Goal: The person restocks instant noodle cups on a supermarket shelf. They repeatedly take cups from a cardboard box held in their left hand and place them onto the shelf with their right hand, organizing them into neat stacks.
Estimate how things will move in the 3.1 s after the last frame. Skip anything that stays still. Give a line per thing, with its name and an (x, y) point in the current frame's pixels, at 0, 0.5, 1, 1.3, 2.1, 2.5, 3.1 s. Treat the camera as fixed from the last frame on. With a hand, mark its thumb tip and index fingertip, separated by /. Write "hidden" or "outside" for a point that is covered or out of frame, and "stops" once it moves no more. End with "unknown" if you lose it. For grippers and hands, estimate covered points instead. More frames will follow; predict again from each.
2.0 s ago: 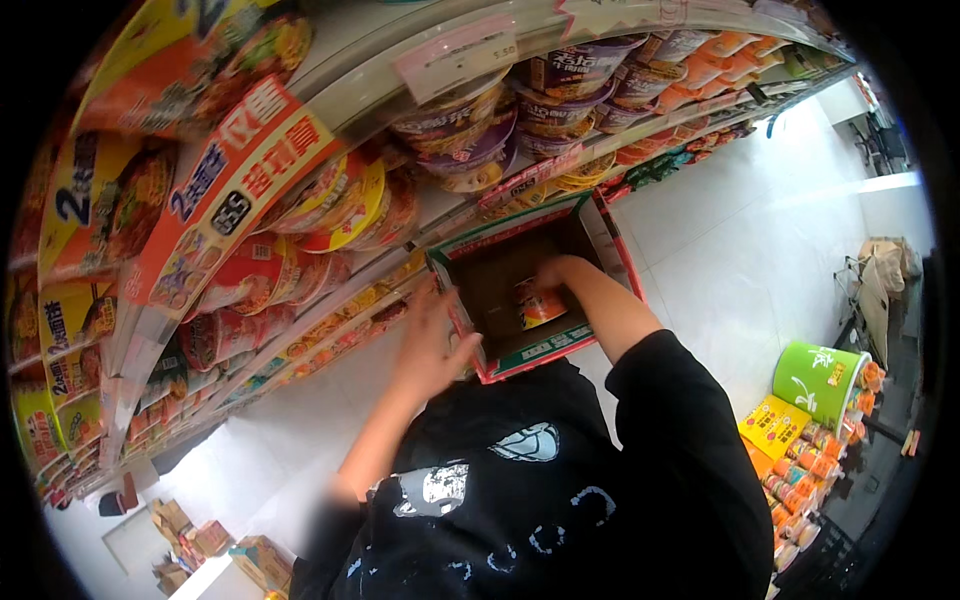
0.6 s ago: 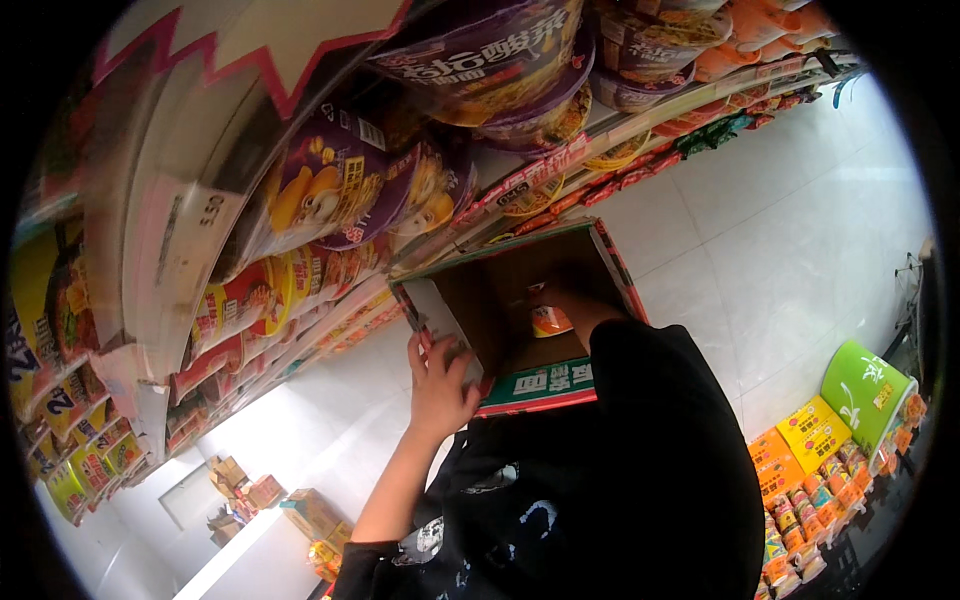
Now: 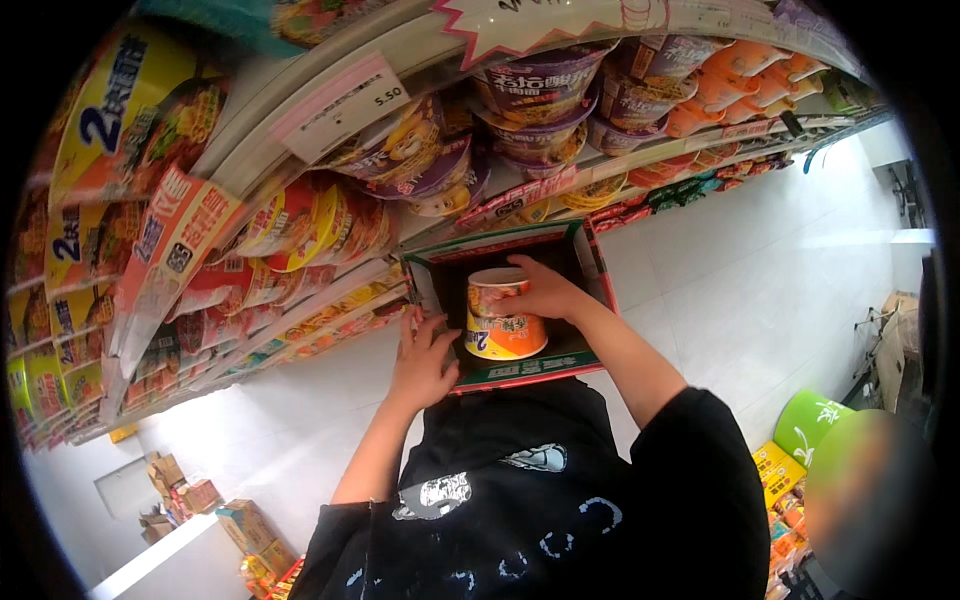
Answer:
red and green cardboard box: (510, 304) (535, 294) stops
orange and yellow noodle cup: (502, 315) (502, 307) (446, 314) (372, 327) hidden hidden hidden
left hand: (451, 366)/(454, 332) (471, 377)/(444, 293) (425, 373)/(398, 312) (391, 398)/(361, 351) (145, 320)/(129, 320) (151, 322)/(140, 322) (146, 328)/(140, 325)
right hand: (499, 310)/(512, 261) (530, 340)/(570, 251) (467, 379)/(490, 274) (424, 387)/(437, 293) unknown

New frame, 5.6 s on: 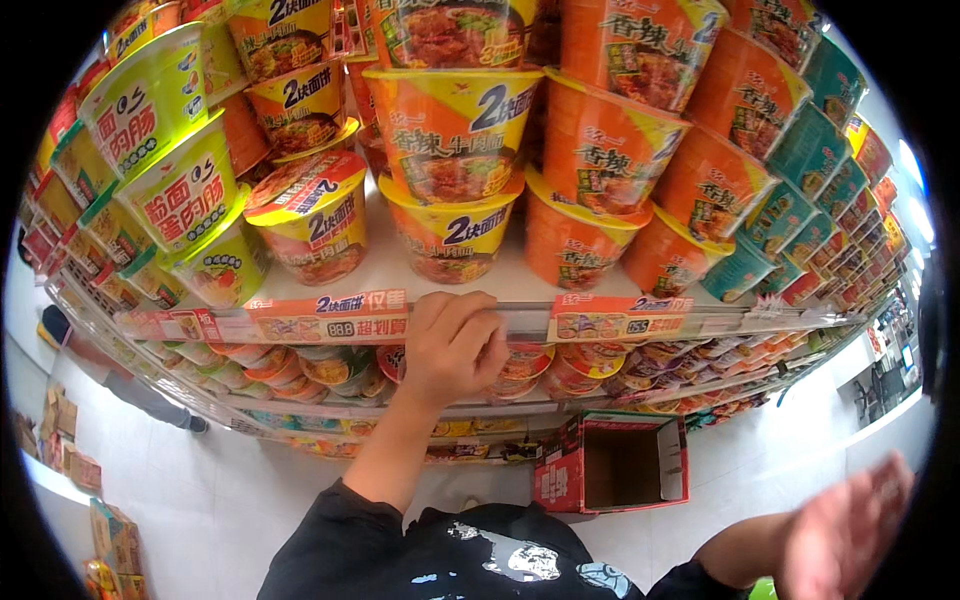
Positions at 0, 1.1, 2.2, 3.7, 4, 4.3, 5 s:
red and green cardboard box: (615, 462) (629, 464) (640, 456) (650, 448) stops
teal and yellow noodle cup: (807, 150) (807, 150) (807, 150) (807, 150) (807, 150) (807, 150) (785, 131)
left hand: (492, 330)/(495, 319) (551, 434)/(548, 411) (591, 480)/(575, 444) (601, 482)/(583, 443) (607, 480)/(593, 453) (704, 374)/(703, 356) (805, 137)/(770, 67)

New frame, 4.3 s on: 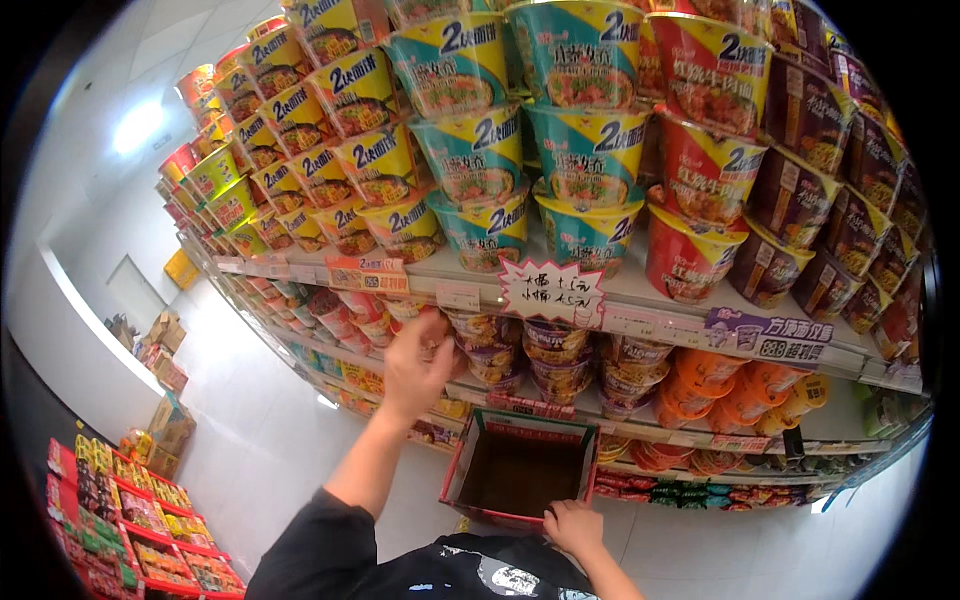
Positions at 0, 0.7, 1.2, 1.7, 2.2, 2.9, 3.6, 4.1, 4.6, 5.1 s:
red and green cardboard box: (521, 469) (525, 466) (524, 468) (524, 457) (524, 457) (524, 457) (524, 457) (524, 457) (524, 457) (505, 455)
teal and yellow noodle cup: (435, 9) outside outside (450, 388) (479, 419) (491, 426) (500, 436) (516, 439) (517, 452) (509, 465)
teal and yellow noodle cup: (450, 67) (457, 65) (393, 65) (470, 469) (485, 497) (503, 485) (494, 493) (502, 489) (502, 503) (487, 503)
left hand: (445, 342)/(435, 320) (487, 46)/(389, 38) (387, 50)/(313, 51) (449, 499)/(399, 419) (485, 495)/(450, 446) (482, 459)/(476, 447) (480, 464)/(464, 455) (492, 466)/(471, 450) (490, 499)/(483, 466) (467, 480)/(469, 454)
right hand: (548, 514)/(555, 508) (552, 508)/(559, 502) (555, 508)/(560, 503) (557, 469)/(578, 411) (501, 445)/(527, 429) (519, 430)/(493, 441) (519, 444)/(515, 451) (520, 447)/(533, 453) (509, 455)/(531, 454) (487, 476)/(533, 466)

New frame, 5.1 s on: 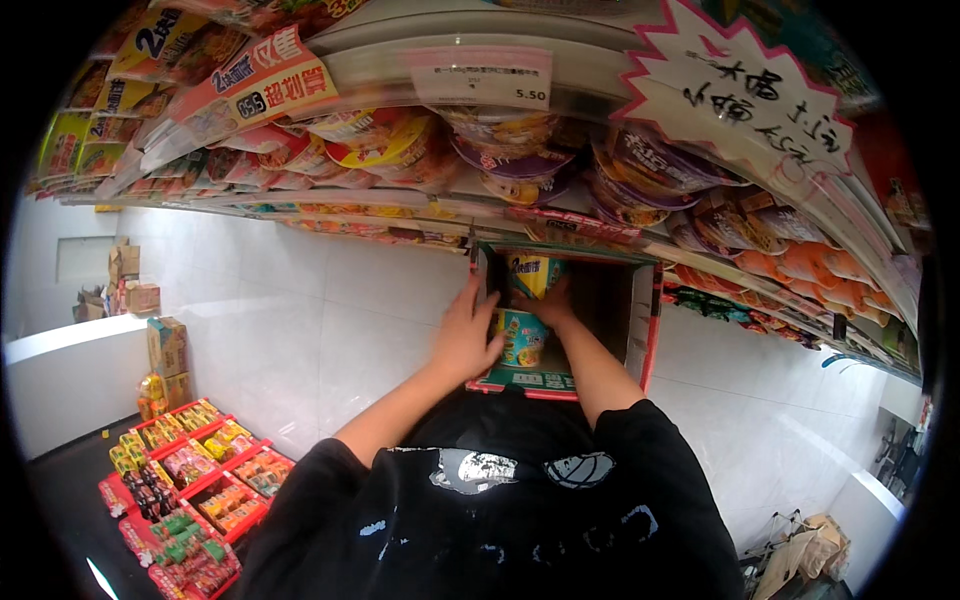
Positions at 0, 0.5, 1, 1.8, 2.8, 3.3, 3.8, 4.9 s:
red and green cardboard box: (564, 319) (557, 310) (562, 308) (573, 329) (573, 322) (569, 326) (580, 345) (539, 303)
left hand: (499, 330)/(497, 294) (498, 325)/(505, 302) (495, 328)/(500, 310) (493, 287)/(487, 261) unknown
right hand: (512, 297)/(562, 273) (505, 314)/(557, 284) (525, 308)/(541, 295) (586, 360)/(593, 336) (582, 339)/(590, 325) (581, 341)/(592, 332) (611, 337)/(608, 323) (670, 453)/(694, 366)

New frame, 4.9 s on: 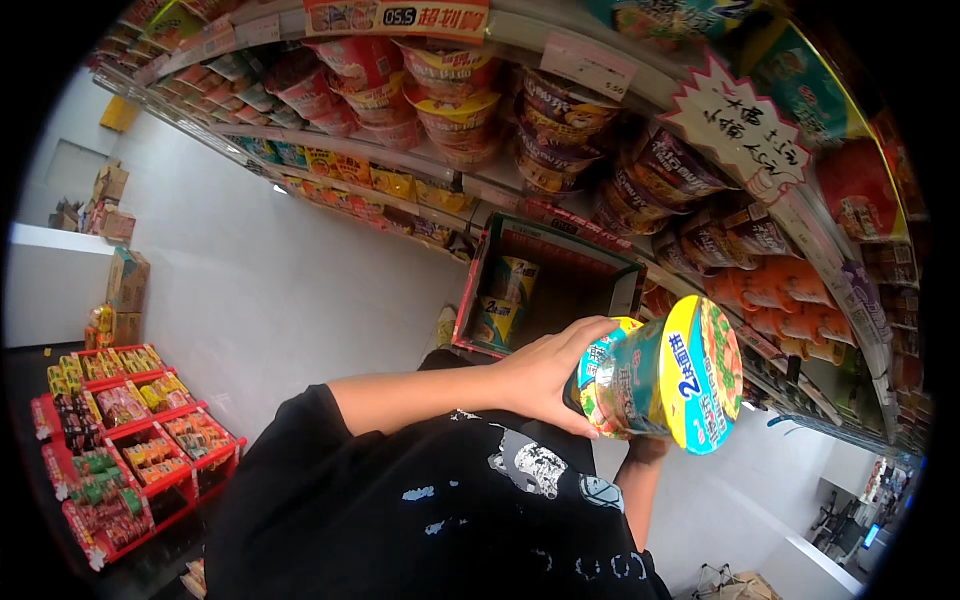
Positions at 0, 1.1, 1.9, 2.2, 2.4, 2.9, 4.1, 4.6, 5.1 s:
teal and yellow noodle cup: (682, 375) (600, 392) (609, 353) (588, 342) (585, 335) (586, 333) (558, 340) (543, 341) (549, 336)
teal and yellow noodle cup: (607, 378) (559, 311) (624, 274) (609, 269) (601, 268) (600, 265) (575, 286) (558, 301) (560, 297)
left hand: (586, 437)/(614, 321) (528, 383)/(570, 315) (583, 322)/(621, 304) (547, 325)/(579, 291) (542, 327)/(570, 287) (528, 353)/(550, 297) (516, 352)/(531, 312) (506, 330)/(510, 320) (502, 329)/(505, 318)
right hand: (648, 426)/(670, 358) (616, 335)/(576, 314) (668, 314)/(625, 299) (629, 300)/(635, 283) (621, 295)/(627, 281) (618, 287)/(632, 276) (553, 306)/(609, 276) (536, 326)/(561, 307) (535, 302)/(547, 288)

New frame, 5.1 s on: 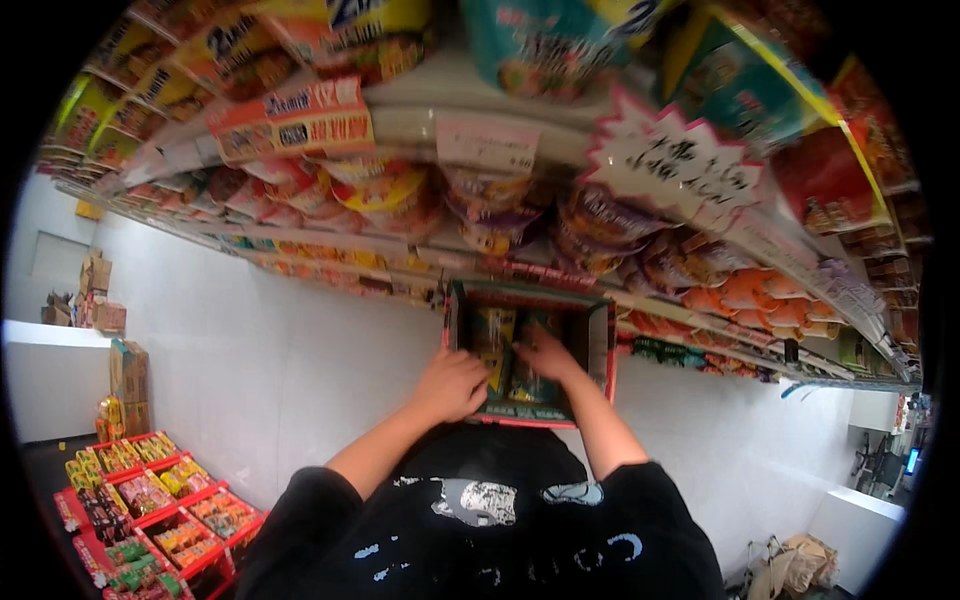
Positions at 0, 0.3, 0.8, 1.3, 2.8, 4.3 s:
red and green cardboard box: (528, 352) (528, 350) (522, 349) (522, 348) (534, 347) (461, 347)
teal and yellow noodle cup: hidden outside outside outside hidden (557, 354)
teal and yellow noodle cup: (555, 42) (555, 42) (555, 42) (555, 42) (518, 197) (538, 418)
left hand: (483, 388)/(484, 376) (481, 381)/(481, 369) (475, 372)/(476, 363) (500, 341)/(493, 310) (427, 271)/(191, 139) (522, 443)/(513, 341)
right hand: (515, 349)/(526, 331) (543, 395)/(549, 368) (548, 406)/(548, 395) (541, 400)/(539, 389) (560, 386)/(556, 371) (621, 386)/(591, 333)

